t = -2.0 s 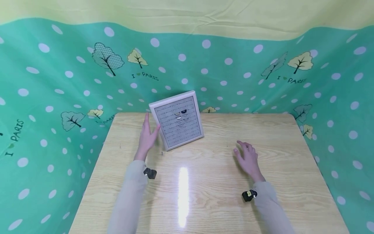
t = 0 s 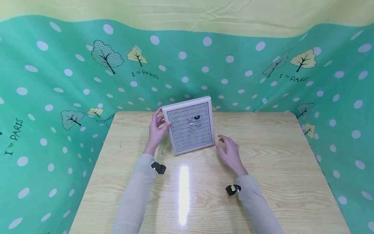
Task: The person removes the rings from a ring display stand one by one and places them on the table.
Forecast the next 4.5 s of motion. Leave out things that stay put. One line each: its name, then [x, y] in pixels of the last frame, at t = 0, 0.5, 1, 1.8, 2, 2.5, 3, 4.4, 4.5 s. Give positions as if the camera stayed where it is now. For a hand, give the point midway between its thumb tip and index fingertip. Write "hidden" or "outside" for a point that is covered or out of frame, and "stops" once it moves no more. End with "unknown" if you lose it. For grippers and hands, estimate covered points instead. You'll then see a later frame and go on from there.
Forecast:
thin gold ring: [190, 120] [190, 120] [190, 120] [189, 120] [189, 119] [190, 120] [190, 122] [205, 127] [208, 128]
right hand: [216, 141] [208, 135] [199, 125] [188, 120] [186, 120] [188, 121] [189, 122] [204, 127] [207, 129]

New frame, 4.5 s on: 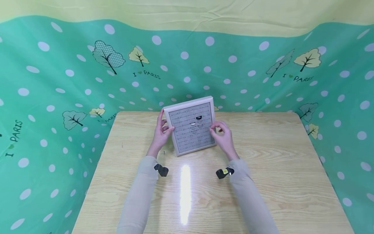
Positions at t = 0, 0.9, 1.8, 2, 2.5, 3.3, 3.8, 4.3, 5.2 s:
thin gold ring: [210, 129] [225, 140] [228, 143] [229, 143] [233, 139] [236, 136] stops
right hand: [209, 129] [225, 142] [228, 145] [229, 143] [232, 141] [235, 137] [235, 138] [239, 136] [233, 132]

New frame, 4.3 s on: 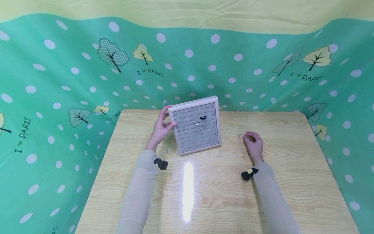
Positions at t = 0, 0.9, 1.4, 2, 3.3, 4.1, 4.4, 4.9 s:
thick black ring: [203, 118] [203, 118] [203, 118] [203, 118] [202, 119] [205, 122] [210, 125] [219, 131]
right hand: [244, 136] [237, 132] [228, 126] [212, 122] [201, 120] [204, 125] [209, 129] [218, 134]

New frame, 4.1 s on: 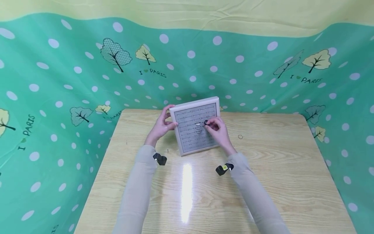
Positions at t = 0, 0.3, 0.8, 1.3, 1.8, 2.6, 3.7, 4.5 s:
thick black ring: [206, 122] [211, 125] [220, 131] [228, 138] [241, 141] [248, 137] stops
right hand: [205, 126] [210, 129] [218, 134] [227, 141] [240, 143] [247, 139] [244, 137] [224, 132]

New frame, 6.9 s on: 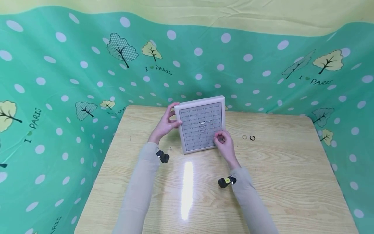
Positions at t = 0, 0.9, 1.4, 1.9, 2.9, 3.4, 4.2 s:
thin silver ring: [214, 136] [241, 143] [251, 144] [258, 141] stops
right hand: [214, 138] [240, 146] [252, 147] [259, 142] [259, 141] [261, 141] [243, 138]

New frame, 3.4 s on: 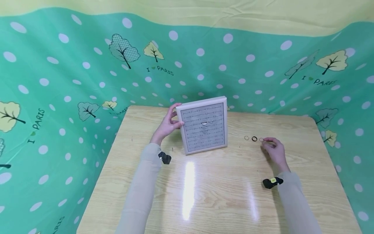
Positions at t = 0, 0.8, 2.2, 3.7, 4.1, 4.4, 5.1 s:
slim silver band ring: [211, 122] [211, 122] [211, 122] [212, 126] [216, 130] [218, 133] [225, 134]
right hand: [263, 142] [245, 139] [211, 125] [211, 128] [216, 132] [218, 134] [225, 135]

